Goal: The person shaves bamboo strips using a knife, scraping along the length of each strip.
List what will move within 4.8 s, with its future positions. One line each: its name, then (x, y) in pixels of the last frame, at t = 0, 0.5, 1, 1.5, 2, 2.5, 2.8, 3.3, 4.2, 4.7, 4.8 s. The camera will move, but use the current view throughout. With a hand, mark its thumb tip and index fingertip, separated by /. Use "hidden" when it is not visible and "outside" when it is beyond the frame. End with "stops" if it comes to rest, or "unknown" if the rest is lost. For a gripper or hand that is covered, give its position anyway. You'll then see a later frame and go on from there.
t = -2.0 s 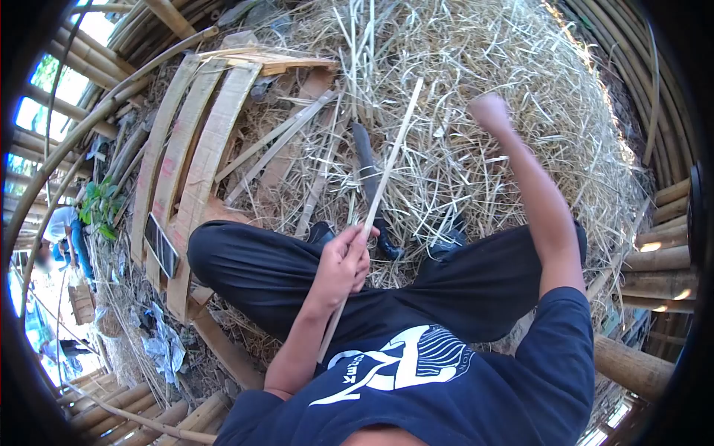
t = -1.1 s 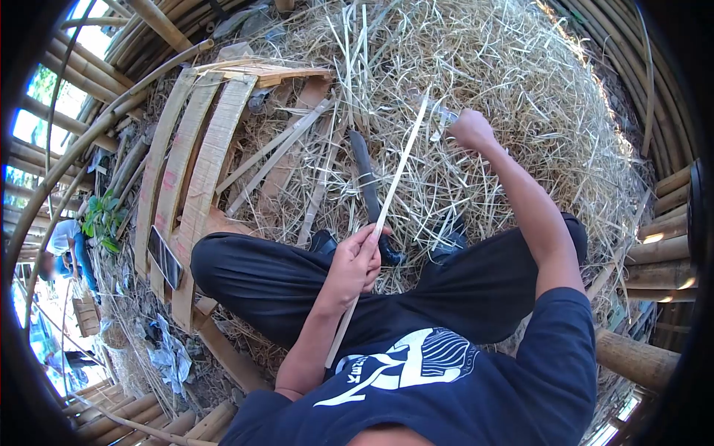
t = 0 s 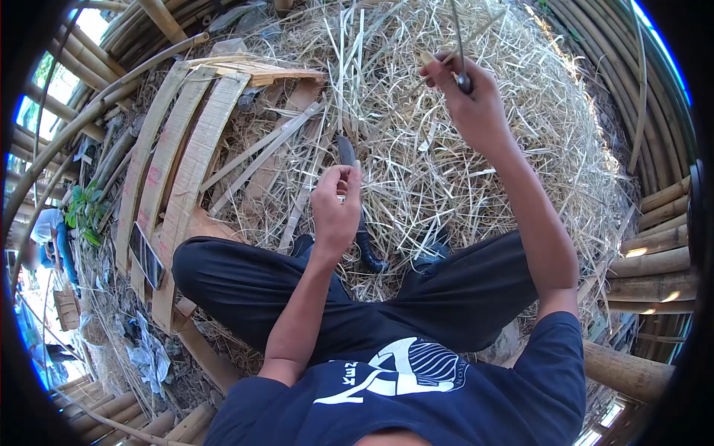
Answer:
thin pale bamboo strip: (427, 62) (363, 179) (354, 155) (395, 118) (381, 121) (395, 134) (409, 160) (399, 151) (407, 164) (355, 196) (348, 155)
knife with shiny blade and black handle: (462, 64) (363, 224) (429, 146) (420, 124) (391, 169) (413, 147) (436, 140) (427, 143) (431, 149) (502, 121) (480, 108)
left hand: (360, 170)/(359, 174) (352, 170)/(367, 171) (352, 169)/(359, 172) (378, 183)/(389, 188) (367, 178)/(380, 192) (378, 192)/(387, 203) (386, 211)/(393, 221) (376, 208)/(370, 216) (372, 230)/(368, 232) (319, 298)/(322, 305) (321, 258)/(326, 265)
right hand: (429, 73)/(428, 76) (377, 202)/(359, 190) (400, 140)/(403, 140) (400, 134)/(403, 155) (393, 174)/(407, 183) (424, 149)/(429, 152) (448, 140)/(453, 144) (441, 155)/(448, 155) (445, 154)/(449, 155) (501, 132)/(508, 136) (476, 119)/(485, 124)

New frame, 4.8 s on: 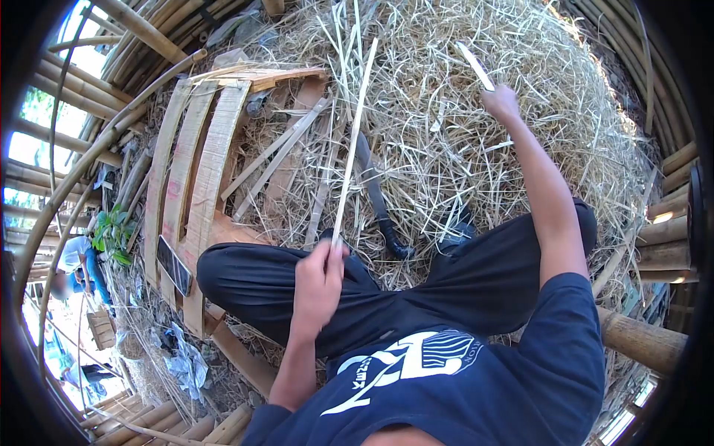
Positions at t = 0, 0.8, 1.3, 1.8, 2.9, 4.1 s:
thin pale bamboo strip: (354, 143) (401, 111) (398, 123) (382, 129) (397, 178) (376, 151)
knife with shiny blade and black handle: (485, 80) (412, 116) (403, 159) (460, 87) (448, 110) (492, 85)
left hand: (338, 247)/(345, 254) (386, 181)/(391, 184) (382, 184)/(385, 184) (374, 188)/(375, 180) (391, 201)/(402, 199) (370, 190)/(377, 183)
right hand: (483, 92)/(493, 97) (410, 127)/(426, 140) (419, 160)/(427, 163) (460, 104)/(467, 109) (451, 124)/(457, 126) (486, 99)/(492, 104)

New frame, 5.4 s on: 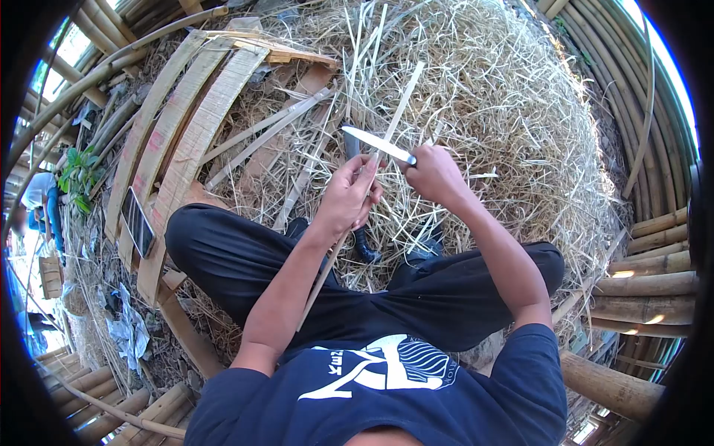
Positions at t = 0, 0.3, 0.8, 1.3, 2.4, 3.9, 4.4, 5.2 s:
thin pale bamboo strip: (367, 184) (365, 191) (389, 213) (372, 180) (363, 188) (359, 213) (358, 194) (352, 221)
knife with shiny blade and black handle: (397, 153) (388, 168) (463, 121) (388, 175) (404, 130) (411, 148) (454, 111) (401, 161)
left hand: (374, 164)/(385, 169) (370, 173)/(382, 179) (390, 217)/(399, 219) (373, 185)/(375, 187) (369, 184)/(371, 180) (375, 191)/(387, 190) (370, 173)/(379, 174) (375, 191)/(382, 186)
right hand: (401, 163)/(414, 172) (400, 181)/(408, 184) (466, 137)/(471, 142) (405, 188)/(412, 189) (410, 146)/(417, 152) (426, 160)/(430, 165) (450, 125)/(455, 132) (416, 170)/(424, 171)

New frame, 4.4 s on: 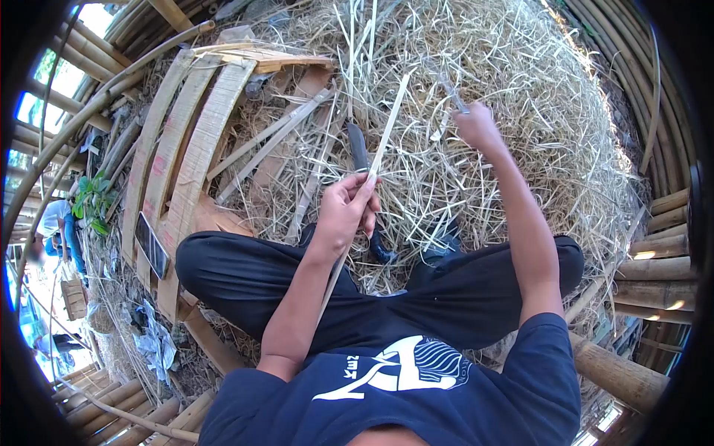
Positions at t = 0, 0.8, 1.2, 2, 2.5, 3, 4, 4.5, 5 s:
thin pale bamboo strip: (361, 201) (360, 228) (359, 227) (362, 228) (363, 218) (361, 219) (363, 226) (365, 237) (363, 236)
knife with shiny blade and black handle: (457, 100) (407, 159) (475, 115) (494, 123) (389, 181) (439, 125) (397, 171) (476, 116) (395, 185)
left hand: (371, 178)/(382, 178) (380, 195)/(387, 188) (375, 195)/(383, 190) (376, 206)/(382, 196) (370, 189)/(382, 185) (373, 190)/(386, 181) (378, 191)/(390, 184) (382, 210)/(394, 199) (380, 204)/(380, 190)
right hand: (455, 116)/(461, 123) (423, 167)/(433, 167) (473, 131)/(479, 135) (483, 136)/(491, 142) (404, 189)/(413, 191) (444, 144)/(446, 150) (414, 184)/(419, 183) (477, 134)/(479, 140) (413, 192)/(419, 193)

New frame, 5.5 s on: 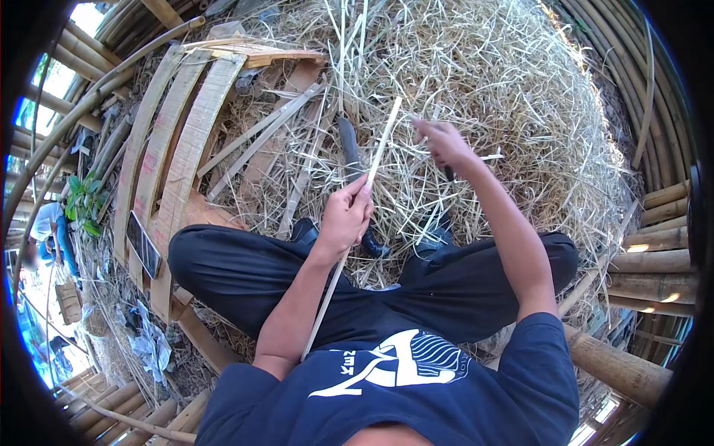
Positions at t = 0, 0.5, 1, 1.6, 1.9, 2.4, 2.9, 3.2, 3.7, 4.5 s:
thin pale bamboo strip: (354, 221) (404, 176) (290, 111) (394, 167) (406, 160) (379, 157) (378, 155) (376, 159) stops
knife with shiny blade and black handle: (440, 151) (463, 127) (365, 148) (412, 149) (410, 132) (395, 153) (390, 162) (383, 169) (388, 168) (389, 147)
left hand: (368, 188)/(376, 177) (387, 203)/(400, 206) (380, 191)/(378, 186) (374, 183)/(360, 159) (395, 181)/(395, 182) (379, 178)/(389, 168) (378, 176)/(384, 173) (378, 179)/(383, 186) (377, 182)/(385, 183) (371, 177)/(378, 169)
right hand: (412, 123)/(420, 144) (453, 82)/(447, 94) (361, 162)/(367, 156) (422, 159)/(431, 148) (417, 142)/(425, 131) (406, 163)/(413, 163) (401, 175)/(410, 175) (402, 179)/(409, 179) (400, 167)/(407, 170) (390, 158)/(411, 170)

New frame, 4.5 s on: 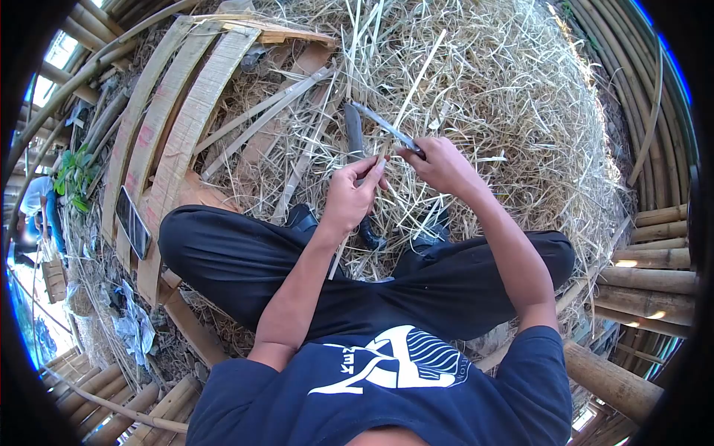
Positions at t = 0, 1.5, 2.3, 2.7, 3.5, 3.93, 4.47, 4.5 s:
thin pale bamboo strip: (385, 152) (386, 163) (374, 170) (375, 185) (379, 193) (367, 190) stops
knife with shiny blade and black handle: (402, 138) (478, 133) (404, 148) (410, 146) (422, 116) (396, 139) (394, 161) (397, 155)
left hand: (381, 167)/(388, 160) (386, 183)/(394, 171) (380, 167)/(388, 162) (386, 179)/(396, 173) (384, 169)/(393, 166) (379, 164)/(388, 159) (382, 173)/(391, 168) (382, 174)/(391, 169)
right hand: (402, 149)/(421, 163) (468, 104)/(468, 123) (408, 160)/(417, 167) (423, 153)/(428, 161) (400, 120)/(407, 137) (410, 151)/(424, 155) (410, 162)/(421, 168) (414, 160)/(422, 166)

